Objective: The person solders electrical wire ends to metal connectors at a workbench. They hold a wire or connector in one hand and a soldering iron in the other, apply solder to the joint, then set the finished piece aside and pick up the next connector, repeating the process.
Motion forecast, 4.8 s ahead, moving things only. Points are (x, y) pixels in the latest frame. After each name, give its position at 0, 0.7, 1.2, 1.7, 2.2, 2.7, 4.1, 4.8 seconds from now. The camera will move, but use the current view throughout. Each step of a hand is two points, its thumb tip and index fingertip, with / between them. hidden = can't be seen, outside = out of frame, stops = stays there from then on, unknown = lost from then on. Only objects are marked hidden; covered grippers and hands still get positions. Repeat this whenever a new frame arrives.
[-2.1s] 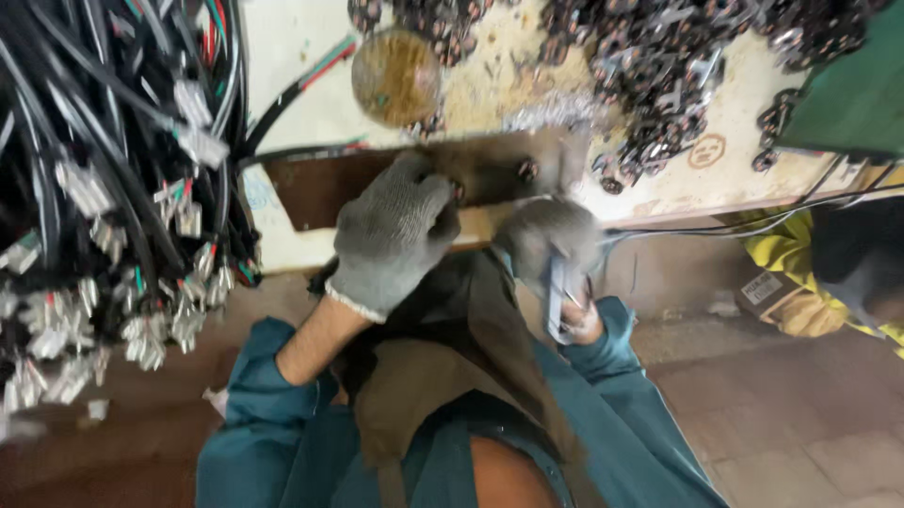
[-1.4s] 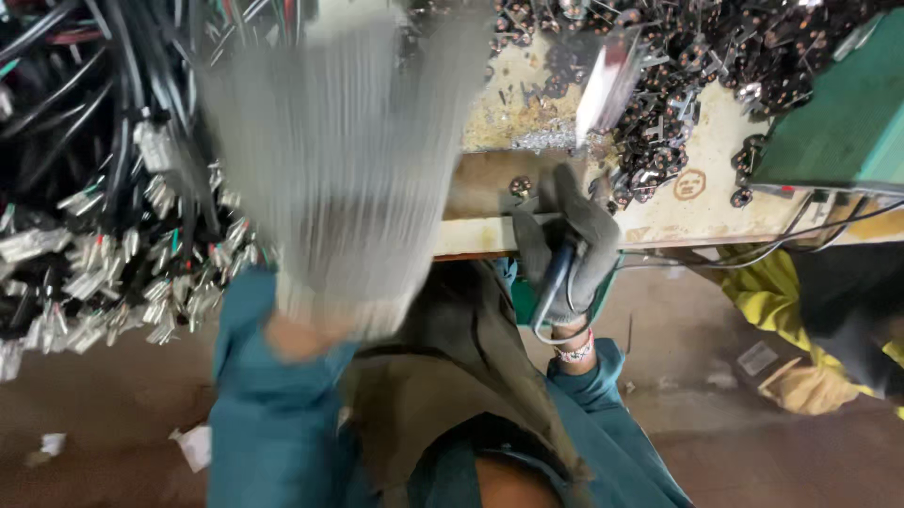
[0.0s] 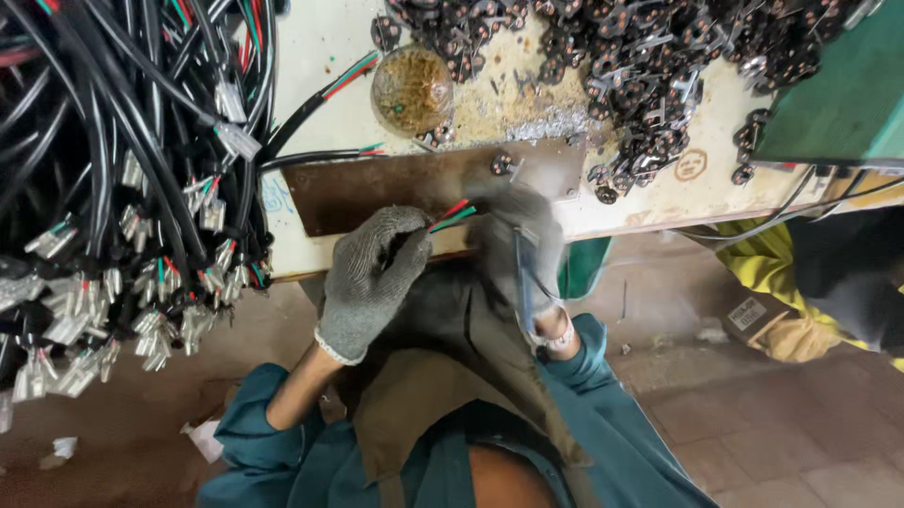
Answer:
soldering iron with blue handle: (523, 247) (540, 268) (555, 257) (553, 269) (558, 262) (553, 250) (519, 252) (517, 273)
black cable with colored wire ends: (417, 233) (443, 259) (437, 259) (457, 264) (447, 257) (428, 251) (415, 226) (424, 225)
round black metal connector: (501, 164) (501, 164) (501, 164) (501, 164) (501, 164) (501, 164) (452, 183) (452, 180)
left hand: (422, 243)/(420, 230) (452, 264)/(445, 251) (449, 261)/(449, 256) (462, 276)/(457, 262) (459, 261)/(457, 252) (450, 242)/(443, 236) (441, 211)/(436, 201) (449, 207)/(438, 198)
right hand: (491, 233)/(490, 235) (459, 260)/(463, 238) (476, 256)/(491, 244) (465, 257)/(480, 246) (478, 250)/(494, 244) (490, 225)/(532, 220) (464, 247)/(493, 236) (490, 240)/(491, 234)

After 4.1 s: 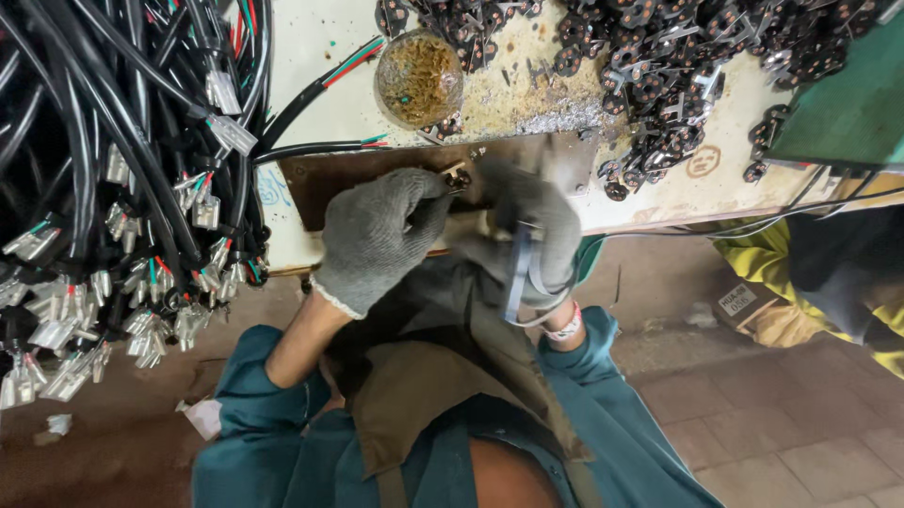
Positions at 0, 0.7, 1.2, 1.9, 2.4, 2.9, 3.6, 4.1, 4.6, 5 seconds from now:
soldering iron with blue handle: (523, 247) (519, 268) (521, 266) (507, 271) (507, 267) (658, 291) (546, 260) (496, 281) (522, 261) (538, 244)
black cable with colored wire ends: (417, 219) (425, 218) (429, 223) (431, 220) (436, 216) (437, 199) (431, 216) (433, 196) (427, 212) (425, 229)
left hand: (444, 204)/(438, 193) (452, 200)/(441, 190) (451, 200)/(444, 189) (452, 204)/(448, 186) (451, 207)/(449, 185) (448, 193)/(442, 187) (447, 205)/(440, 198) (449, 190)/(433, 188) (448, 222)/(449, 191) (447, 237)/(444, 228)
right hand: (466, 240)/(497, 230) (492, 232)/(494, 227) (488, 239)/(495, 224) (473, 244)/(484, 235) (464, 247)/(482, 229) (640, 260)/(675, 235) (508, 238)/(521, 220) (480, 227)/(479, 213) (471, 232)/(489, 226) (470, 236)/(480, 224)

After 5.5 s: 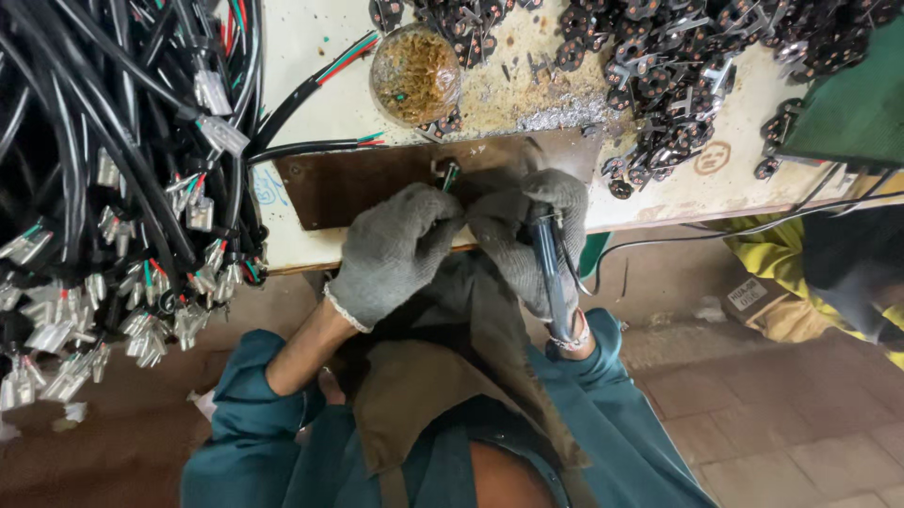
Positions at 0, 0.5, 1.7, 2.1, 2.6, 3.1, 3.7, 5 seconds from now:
soldering iron with blue handle: (545, 240) (549, 235) (519, 248) (515, 242) (515, 245) (544, 249) (518, 280) (524, 276)
black cable with colored wire ends: (431, 223) (429, 223) (415, 238) (444, 217) (448, 207) (442, 212) (448, 209) (449, 208)
round black metal connector: (446, 169) (455, 179) (438, 191) (450, 190) (463, 189) stops
left hand: (451, 222)/(444, 213) (468, 217)/(466, 216) (448, 241)/(438, 229) (454, 219)/(457, 202) (455, 211)/(447, 198) (453, 201)/(446, 184) (455, 209)/(447, 186) (457, 210)/(453, 193)
right hand: (485, 227)/(524, 197) (484, 214)/(503, 198) (476, 229)/(500, 214) (477, 215)/(496, 203) (462, 231)/(494, 214) (484, 236)/(507, 210) (491, 264)/(490, 244) (495, 263)/(495, 247)

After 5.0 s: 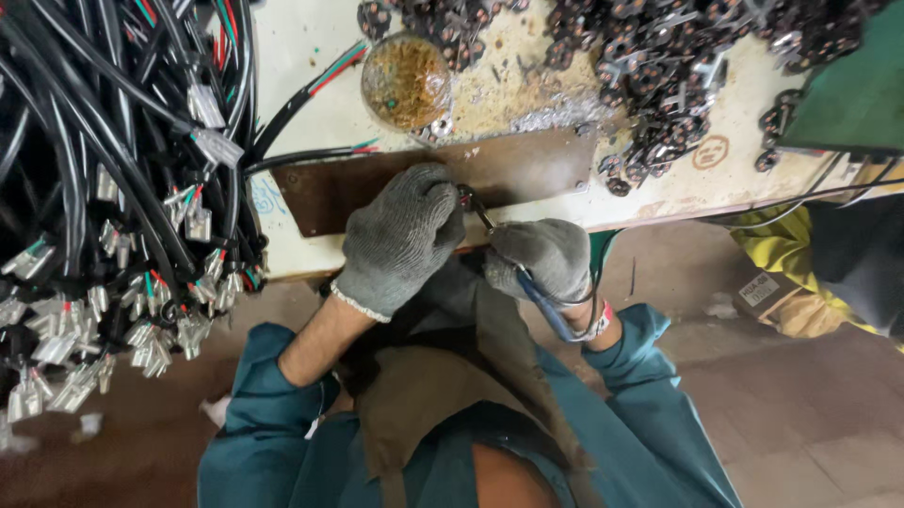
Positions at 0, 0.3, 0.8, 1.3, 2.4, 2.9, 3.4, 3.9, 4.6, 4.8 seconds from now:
soldering iron with blue handle: (525, 278) (526, 278) (525, 277) (635, 276) (546, 248) (524, 238) (519, 237) (520, 236) (527, 279) (528, 277)
left hand: (455, 214)/(450, 197) (455, 214)/(452, 198) (449, 211)/(445, 200) (456, 205)/(447, 197) (457, 210)/(449, 194) (447, 214)/(442, 175) (445, 221)/(455, 199) (450, 225)/(451, 200) (451, 216)/(448, 200) (454, 217)/(448, 209)
right hand: (496, 265)/(495, 250) (491, 254)/(499, 244) (498, 262)/(496, 243) (604, 239)/(601, 243) (489, 207)/(511, 202) (467, 224)/(497, 199) (466, 225)/(493, 202) (467, 225)/(496, 196) (492, 249)/(493, 243) (497, 247)/(499, 240)

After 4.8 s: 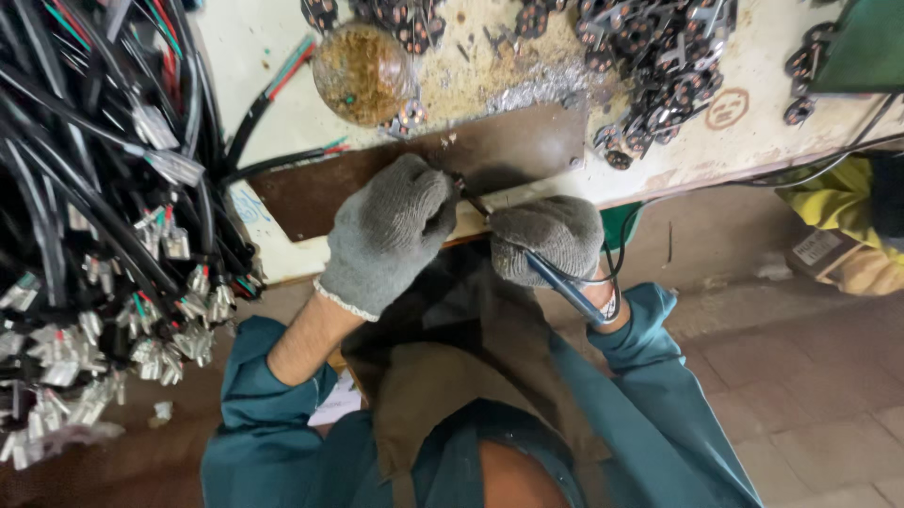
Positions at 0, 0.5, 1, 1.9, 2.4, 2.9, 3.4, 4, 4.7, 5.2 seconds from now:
soldering iron with blue handle: (534, 260) (538, 274) (537, 260) (588, 282) (628, 200) (594, 281) (542, 231) (628, 287) (563, 208) (596, 258)
black cable with colored wire ends: (438, 209) (443, 207) (440, 201) (438, 215) (427, 211) (409, 215) (417, 213) (452, 215) stops
round black metal connector: (455, 182) (458, 186) (457, 176) (457, 188) (452, 181) (431, 186) (436, 185) (470, 185) stops
round black metal connector: (619, 158) (619, 158) (619, 158) (619, 158) (619, 158) (619, 158) (496, 160) (449, 140) stops
left hand: (449, 203)/(440, 195) (450, 206)/(443, 194) (450, 195)/(441, 183) (447, 193)/(440, 197) (446, 196)/(435, 191) (421, 201)/(415, 198) (431, 202)/(418, 199) (466, 199)/(457, 191) (468, 206)/(453, 200) (465, 208)/(452, 202)
right hand: (501, 229)/(500, 223) (513, 254)/(504, 238) (500, 229)/(497, 221) (530, 217)/(547, 213) (609, 152)/(630, 148) (515, 233)/(534, 222) (492, 168)/(517, 160) (529, 232)/(562, 218) (498, 191)/(530, 175) (535, 225)/(548, 206)

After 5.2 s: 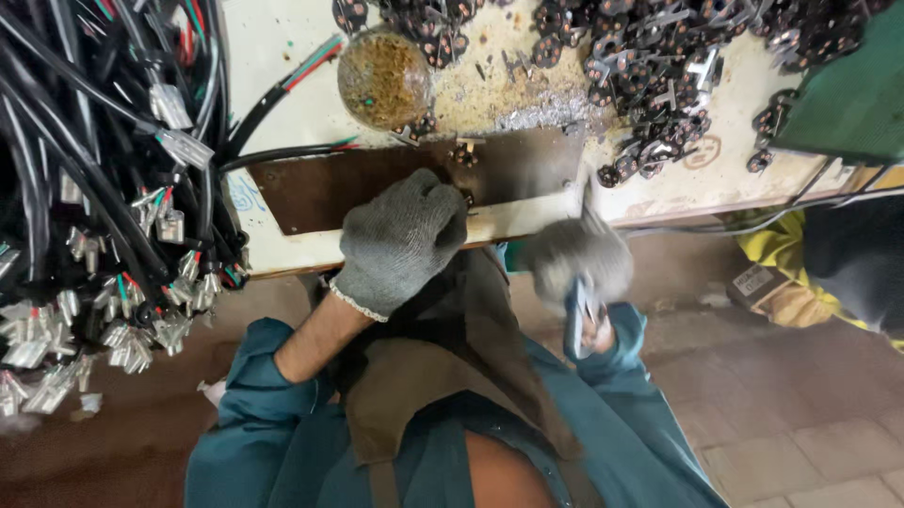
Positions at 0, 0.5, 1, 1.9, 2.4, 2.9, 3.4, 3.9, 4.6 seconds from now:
soldering iron with blue handle: (581, 275) (509, 232) (581, 210) (510, 290) (580, 263) (564, 262) (535, 252) (504, 283) (563, 246)
black cable with colored wire ends: hidden hidden hidden (388, 222) (447, 282) (406, 245) (405, 241) (405, 252) (361, 227)
left hand: (459, 216)/(448, 210) (454, 234)/(445, 218) (434, 205)/(441, 146) (444, 259)/(451, 235) (399, 300)/(409, 287) (418, 246)/(415, 235) (428, 248)/(425, 235) (423, 253)/(429, 244) (390, 205)/(376, 203)
right hand: (527, 240)/(541, 223) (492, 203)/(488, 192) (542, 176)/(579, 165) (472, 226)/(472, 216) (513, 246)/(519, 226) (548, 210)/(542, 226) (462, 241)/(506, 205) (429, 261)/(465, 232) (515, 181)/(517, 184)

